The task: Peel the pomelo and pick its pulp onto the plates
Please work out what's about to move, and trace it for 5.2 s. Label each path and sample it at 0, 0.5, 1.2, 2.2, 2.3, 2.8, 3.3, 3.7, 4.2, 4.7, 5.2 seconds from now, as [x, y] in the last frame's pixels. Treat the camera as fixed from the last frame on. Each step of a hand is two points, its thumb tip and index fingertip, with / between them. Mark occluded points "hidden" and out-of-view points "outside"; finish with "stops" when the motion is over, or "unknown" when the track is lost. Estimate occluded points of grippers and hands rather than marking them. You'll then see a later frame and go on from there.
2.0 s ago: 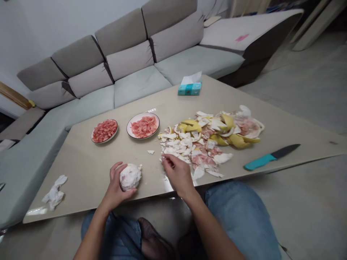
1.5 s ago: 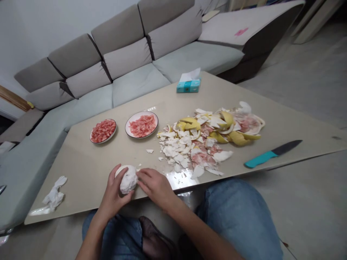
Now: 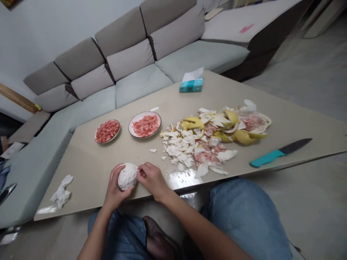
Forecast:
left hand: [131, 184]/[125, 167] [129, 184]/[122, 167] [131, 183]/[121, 165] [131, 172]/[130, 160] [133, 175]/[128, 158] [133, 180]/[130, 161] [124, 179]/[123, 158] [130, 181]/[129, 162] [131, 182]/[128, 165] stops
right hand: [140, 172]/[137, 173] [137, 176]/[134, 176] [168, 146]/[163, 145] [145, 180]/[147, 177] [144, 180]/[146, 179] [135, 175]/[139, 182] [136, 174]/[135, 174] [137, 175]/[136, 174] [137, 179]/[137, 179] [138, 176]/[137, 181] [140, 174]/[137, 177]

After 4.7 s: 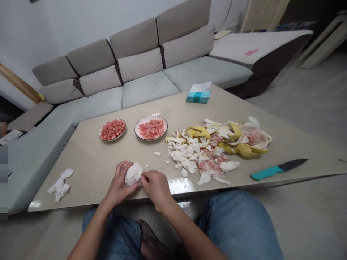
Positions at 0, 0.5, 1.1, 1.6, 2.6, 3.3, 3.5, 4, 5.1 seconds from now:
peeled white pomelo: [133, 175] [133, 175] [132, 176] [130, 176] [128, 176] [126, 177] [134, 174] [136, 176] [138, 175]
left hand: [137, 182]/[134, 165] [137, 180]/[133, 165] [137, 182]/[130, 167] [134, 181]/[126, 167] [130, 182]/[126, 167] [127, 175]/[123, 164] [135, 174]/[127, 164] [134, 171]/[134, 163] [136, 171]/[136, 165]
right hand: [143, 176]/[142, 181] [145, 174]/[141, 177] [143, 178]/[139, 182] [143, 177]/[142, 176] [139, 179]/[138, 181] [178, 163]/[170, 156] [190, 154]/[181, 143] [144, 174]/[141, 171] [150, 171]/[149, 171]

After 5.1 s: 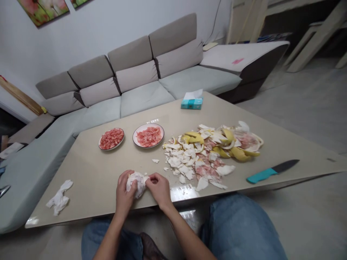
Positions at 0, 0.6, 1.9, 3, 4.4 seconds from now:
right hand: [148, 179]/[147, 179] [158, 186]/[155, 186] [173, 155]/[169, 155] [144, 184]/[141, 184] [144, 183]/[141, 184]

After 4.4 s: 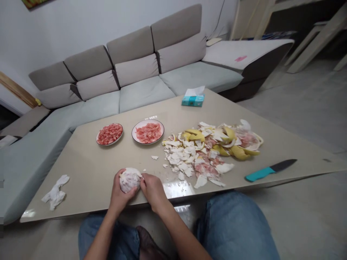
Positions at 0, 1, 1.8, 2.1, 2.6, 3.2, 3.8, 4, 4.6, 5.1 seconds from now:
peeled white pomelo: [130, 181] [130, 181] [131, 181] [130, 181] [130, 180] [129, 178] [127, 182] [123, 189] [115, 211] [117, 207]
left hand: [134, 187]/[125, 171] [133, 188]/[124, 172] [130, 176]/[125, 167] [132, 172]/[127, 167] [131, 173]/[125, 168] [135, 179]/[121, 166] [132, 182]/[120, 171] [129, 191]/[114, 177] [113, 218]/[103, 189] [105, 214]/[107, 188]
right hand: [143, 180]/[140, 180] [165, 152]/[160, 152] [142, 178]/[142, 175] [139, 175]/[140, 176] [172, 156]/[167, 157] [142, 181]/[139, 187] [138, 185]/[138, 185] [137, 193]/[137, 196] [138, 207]/[138, 221] [140, 215]/[140, 220]

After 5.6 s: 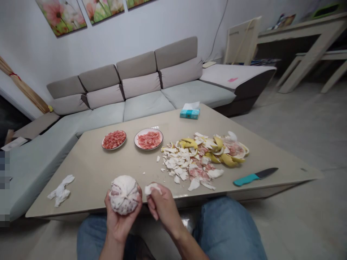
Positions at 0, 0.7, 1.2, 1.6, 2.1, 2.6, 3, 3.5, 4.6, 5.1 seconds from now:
peeled white pomelo: [125, 195] [127, 194] [125, 200] [124, 200] [125, 197] [129, 204] [127, 203] [125, 205] [126, 195] [133, 185]
left hand: [112, 190]/[123, 181] [113, 189]/[126, 181] [109, 196]/[121, 185] [111, 197]/[121, 189] [135, 208]/[118, 185] [139, 218]/[123, 189] [136, 213]/[121, 189] [133, 215]/[121, 191] [134, 203]/[119, 185] [138, 190]/[129, 176]
right hand: [148, 186]/[148, 198] [149, 181]/[143, 172] [139, 202]/[132, 193] [140, 203]/[130, 192] [142, 203]/[135, 190] [140, 210]/[137, 200] [140, 207]/[137, 198] [140, 212]/[136, 202] [144, 191]/[139, 189] [144, 181]/[140, 184]

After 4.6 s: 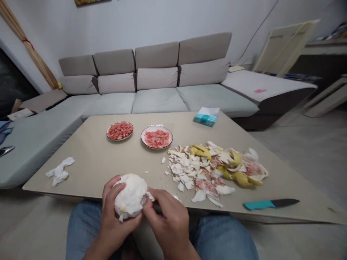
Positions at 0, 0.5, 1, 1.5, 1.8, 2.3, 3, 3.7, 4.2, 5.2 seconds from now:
peeled white pomelo: [130, 196] [136, 183] [138, 175] [132, 178] [131, 179] [131, 179] [133, 178] [129, 175] [127, 176] [130, 175]
left hand: [137, 206]/[124, 185] [140, 189]/[133, 173] [142, 180]/[138, 167] [133, 178]/[129, 167] [131, 181]/[129, 170] [132, 182]/[131, 172] [134, 179]/[132, 169] [130, 172]/[125, 165] [127, 172]/[122, 165] [131, 173]/[126, 167]
right hand: [153, 197]/[146, 194] [148, 182]/[143, 183] [148, 176]/[146, 182] [168, 171]/[166, 173] [175, 172]/[172, 159] [143, 178]/[141, 183] [144, 178]/[140, 182] [148, 173]/[147, 177] [182, 164]/[183, 155] [140, 181]/[138, 183]

